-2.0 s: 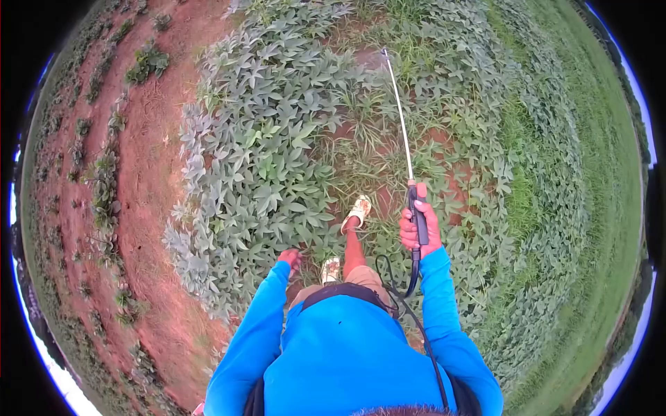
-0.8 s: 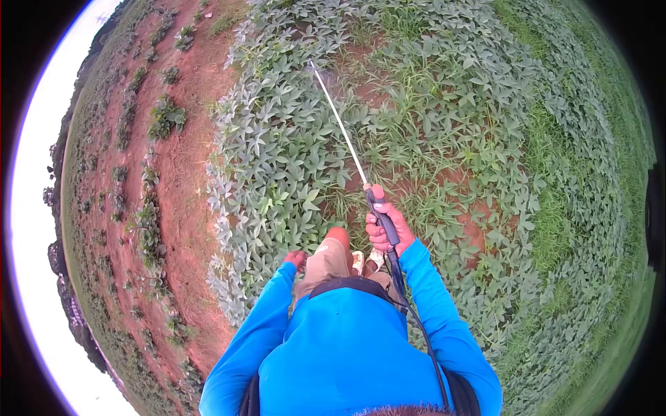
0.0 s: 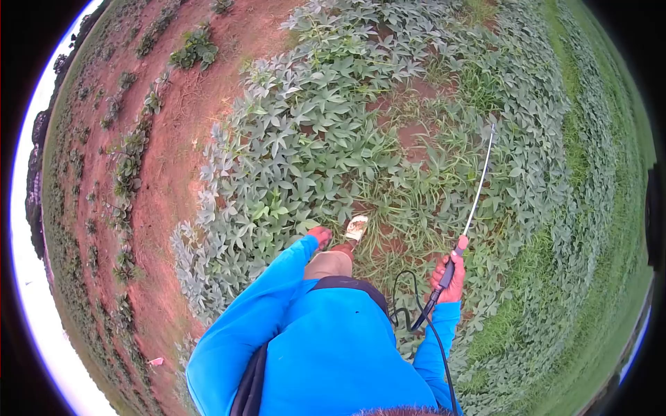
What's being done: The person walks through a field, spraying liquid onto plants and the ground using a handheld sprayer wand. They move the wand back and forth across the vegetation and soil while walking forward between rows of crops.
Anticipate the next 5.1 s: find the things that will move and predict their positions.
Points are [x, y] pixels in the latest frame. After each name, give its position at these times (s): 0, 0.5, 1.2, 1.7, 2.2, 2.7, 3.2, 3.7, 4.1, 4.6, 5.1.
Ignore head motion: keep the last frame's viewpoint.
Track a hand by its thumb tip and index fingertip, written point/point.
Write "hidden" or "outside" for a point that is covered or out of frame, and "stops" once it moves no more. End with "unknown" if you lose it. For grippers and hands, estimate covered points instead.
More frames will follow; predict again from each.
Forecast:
sprayer wand with black handle: [468, 223] [445, 148] [464, 119] [435, 115] [391, 96] [500, 95] [498, 58] [473, 7] [506, 14] [494, 3] outside
left hand: [330, 232]/[330, 237] [337, 197]/[337, 202] [342, 185]/[341, 191] [364, 169]/[362, 173] [368, 149]/[365, 157] [368, 114]/[367, 123] [381, 98]/[380, 105] [398, 49]/[398, 55] [396, 47]/[395, 53] [408, 38]/[407, 44] [436, 12]/[436, 18]
right hand: [455, 252]/[448, 261] [452, 192]/[444, 201] [460, 154]/[458, 165] [472, 163]/[474, 173] [469, 145]/[461, 152] [506, 126]/[503, 133] [505, 79]/[503, 85] [495, 22]/[492, 26] [507, 22]/[506, 25] [502, 11]/[500, 13] [512, 4]/[510, 6]

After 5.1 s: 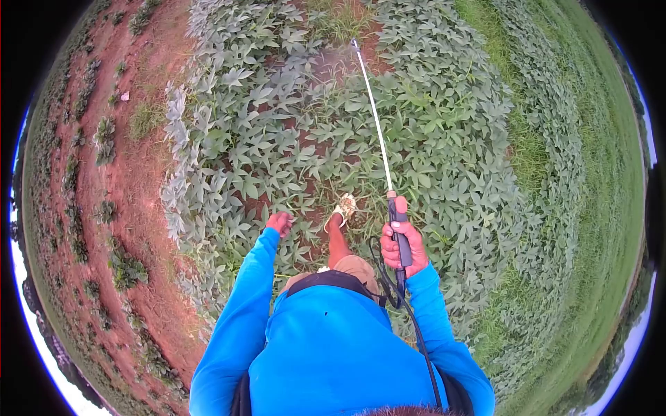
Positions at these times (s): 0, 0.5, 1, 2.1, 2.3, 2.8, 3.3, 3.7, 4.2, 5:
sprayer wand with black handle: [387, 173] [425, 208] [339, 117] [352, 15] outside outside outside outside outside outside
left hand: [286, 213]/[292, 219] [289, 273]/[291, 278] [274, 222]/[279, 227] [279, 127]/[282, 134] [283, 75]/[288, 81] outside unknown
right hand: [395, 226]/[392, 236] [417, 247]/[410, 256] [357, 151]/[354, 163] [363, 36]/[363, 44] [345, 4]/[344, 10] outside outside outside outside outside

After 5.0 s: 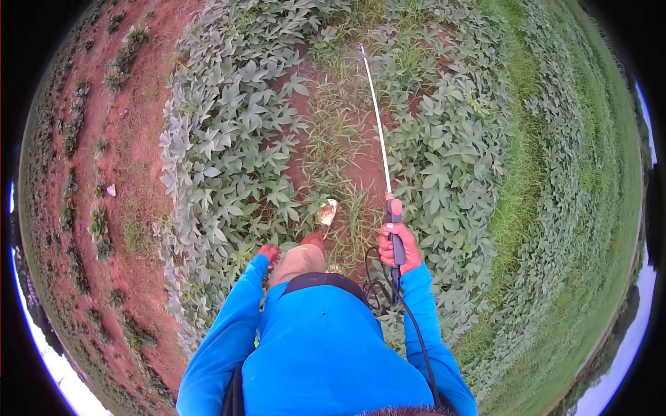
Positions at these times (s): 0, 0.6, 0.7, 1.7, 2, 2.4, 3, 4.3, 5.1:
sprayer wand with black handle: [386, 173] [392, 96] [382, 90] [441, 27] [450, 13] outside outside outside outside
left hand: [278, 249]/[280, 252] [279, 181]/[284, 186] [279, 185]/[284, 189] [311, 90]/[314, 98] [320, 79]/[321, 88] [317, 67]/[317, 74] [325, 19]/[327, 24] outside outside
right hand: [389, 228]/[387, 237] [406, 132]/[402, 145] [401, 126]/[396, 139] [436, 48]/[435, 57] [447, 28]/[445, 35] [439, 8]/[436, 13] outside outside outside

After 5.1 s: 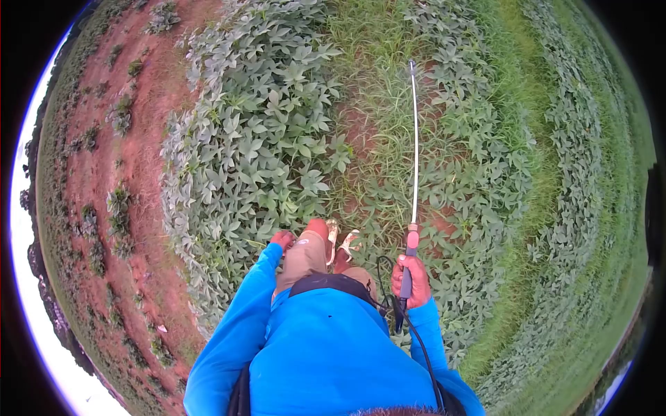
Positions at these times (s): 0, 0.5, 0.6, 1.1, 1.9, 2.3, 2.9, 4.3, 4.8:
sprayer wand with black handle: [415, 198] [394, 152] [376, 129] [335, 51] [381, 14] [347, 5] outside outside outside
left hand: [291, 234]/[294, 238] [301, 191]/[304, 197] [303, 175]/[306, 180] [291, 161]/[295, 166] [292, 130]/[295, 135] [282, 129]/[285, 135] [308, 44]/[311, 50] [315, 26]/[317, 32] [308, 8]/[310, 12]
right hand: [402, 257]/[404, 265] [406, 222]/[407, 232] [398, 192]/[396, 202] [352, 84]/[351, 95] [383, 35]/[380, 44] [362, 19]/[360, 26] outside outside outside

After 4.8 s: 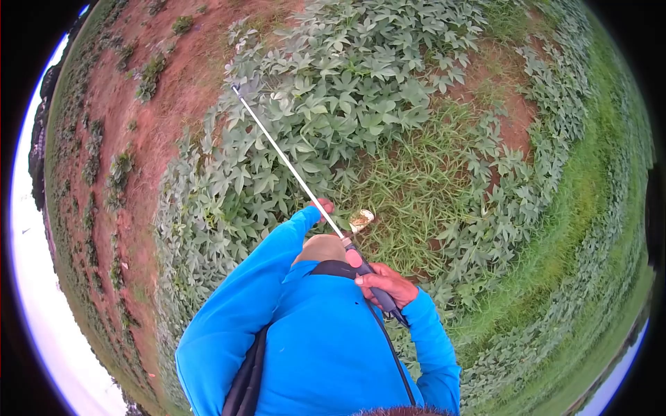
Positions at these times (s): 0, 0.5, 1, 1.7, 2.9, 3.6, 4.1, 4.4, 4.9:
sprayer wand with black handle: [318, 206] [451, 206] [499, 246] [528, 121] [547, 58] [559, 45] [557, 34] [547, 14] [573, 35]
left hand: [332, 207]/[331, 211] [340, 204]/[341, 205] [358, 189]/[356, 193] [399, 109]/[396, 116] [464, 75]/[460, 81] [464, 57]/[461, 64] [476, 51]/[474, 56] [477, 41]/[476, 47] [499, 23]/[497, 27]
right hand: [362, 280]/[368, 286] [439, 292]/[432, 294] [489, 313]/[479, 319] [533, 162]/[528, 169] [560, 85]/[558, 90] [571, 64]/[571, 68] [566, 50]/[566, 53] [558, 30]/[557, 33] [577, 43]/[576, 45]

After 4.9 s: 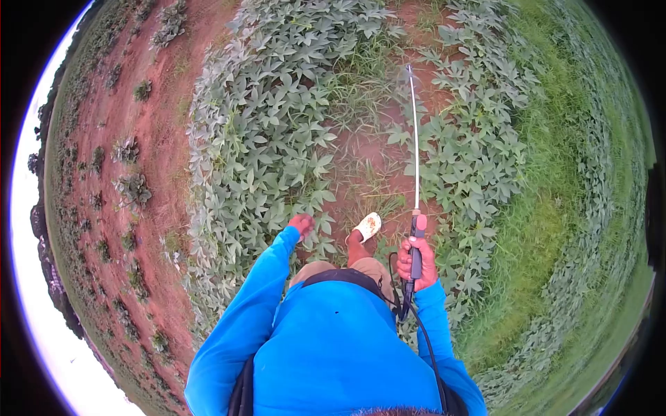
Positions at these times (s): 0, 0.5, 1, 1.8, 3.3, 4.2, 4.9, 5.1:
sprayer wand with black handle: [417, 191] [417, 141] [393, 70] [367, 19] outside outside outside outside
left hand: [310, 219]/[313, 224] [306, 202]/[309, 207] [311, 145]/[316, 149] [304, 128]/[305, 133] [333, 10]/[333, 17] outside outside outside
right hand: [414, 239]/[411, 249] [424, 178]/[418, 192] [401, 105]/[400, 116] [386, 36]/[381, 45] outside outside outside outside

